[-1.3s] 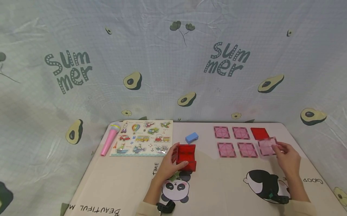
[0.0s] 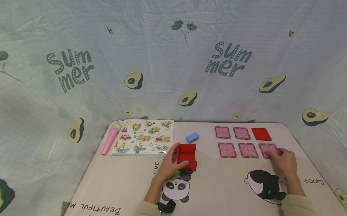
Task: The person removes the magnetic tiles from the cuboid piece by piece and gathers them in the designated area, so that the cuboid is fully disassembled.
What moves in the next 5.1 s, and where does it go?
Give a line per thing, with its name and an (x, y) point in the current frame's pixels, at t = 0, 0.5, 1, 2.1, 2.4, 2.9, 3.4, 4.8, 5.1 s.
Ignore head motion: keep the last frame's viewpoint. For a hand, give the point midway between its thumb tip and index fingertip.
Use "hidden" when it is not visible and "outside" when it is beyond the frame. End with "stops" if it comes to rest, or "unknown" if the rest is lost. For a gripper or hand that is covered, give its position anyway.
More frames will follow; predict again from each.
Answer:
right hand: (271, 151) (272, 150) (272, 144) (245, 138) (236, 139) (223, 143) (209, 149) (191, 163) (191, 164)

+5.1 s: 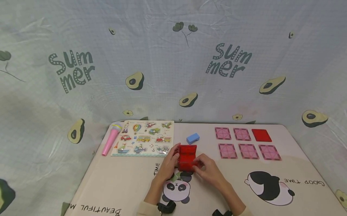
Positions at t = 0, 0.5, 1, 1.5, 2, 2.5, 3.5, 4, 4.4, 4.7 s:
red square magnetic tile: (188, 167) (188, 167) (188, 166) (188, 167) (191, 168) (198, 166) (217, 165) (228, 169) (233, 171) (233, 172)
right hand: (191, 165) (190, 168) (189, 169) (189, 171) (191, 172) (198, 166) (220, 164) (230, 167) (235, 168) (237, 169)

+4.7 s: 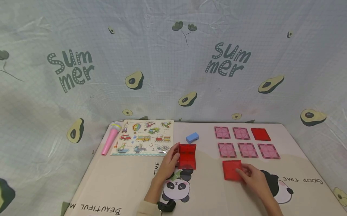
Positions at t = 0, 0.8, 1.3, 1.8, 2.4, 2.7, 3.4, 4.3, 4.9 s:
right hand: (236, 168) (236, 172) (236, 173) (236, 166) (225, 154) (216, 150) (200, 145) (190, 149) (189, 150)

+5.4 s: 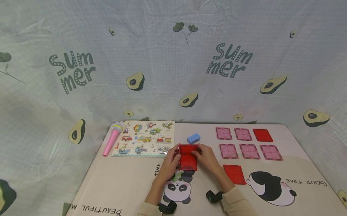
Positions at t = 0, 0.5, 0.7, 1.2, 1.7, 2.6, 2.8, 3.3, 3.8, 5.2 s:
red square magnetic tile: (189, 149) (189, 148) (189, 148) (190, 148) (190, 147) (195, 143) (198, 143) (208, 145) (220, 146) (251, 156)
right hand: (190, 151) (190, 150) (190, 150) (190, 150) (191, 149) (196, 148) (199, 148) (209, 150) (222, 150) (256, 156)

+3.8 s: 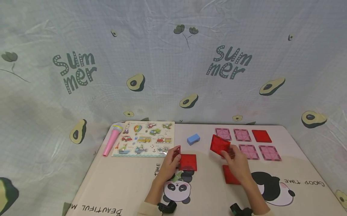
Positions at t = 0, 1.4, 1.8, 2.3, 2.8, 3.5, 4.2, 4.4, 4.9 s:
red square magnetic tile: (220, 146) (250, 156) (255, 163) (254, 169) (256, 173) stops
right hand: (222, 150) (255, 156) (261, 163) (261, 168) (262, 171) (259, 173) (254, 162) (247, 157) (228, 149)

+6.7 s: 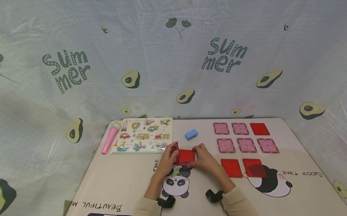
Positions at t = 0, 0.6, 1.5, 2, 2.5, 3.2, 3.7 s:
red square magnetic tile: (187, 157) (187, 156) (188, 155) (195, 153) (215, 149) (249, 152) (267, 157)
red square magnetic tile: (177, 152) (177, 153) (173, 157) (176, 157) (174, 160) (186, 165) (202, 177)
left hand: (176, 147) (175, 147) (167, 150) (168, 152) (166, 153) (176, 159) (192, 171)
right hand: (187, 158) (188, 156) (188, 152) (196, 151) (217, 147) (254, 152) (273, 156)

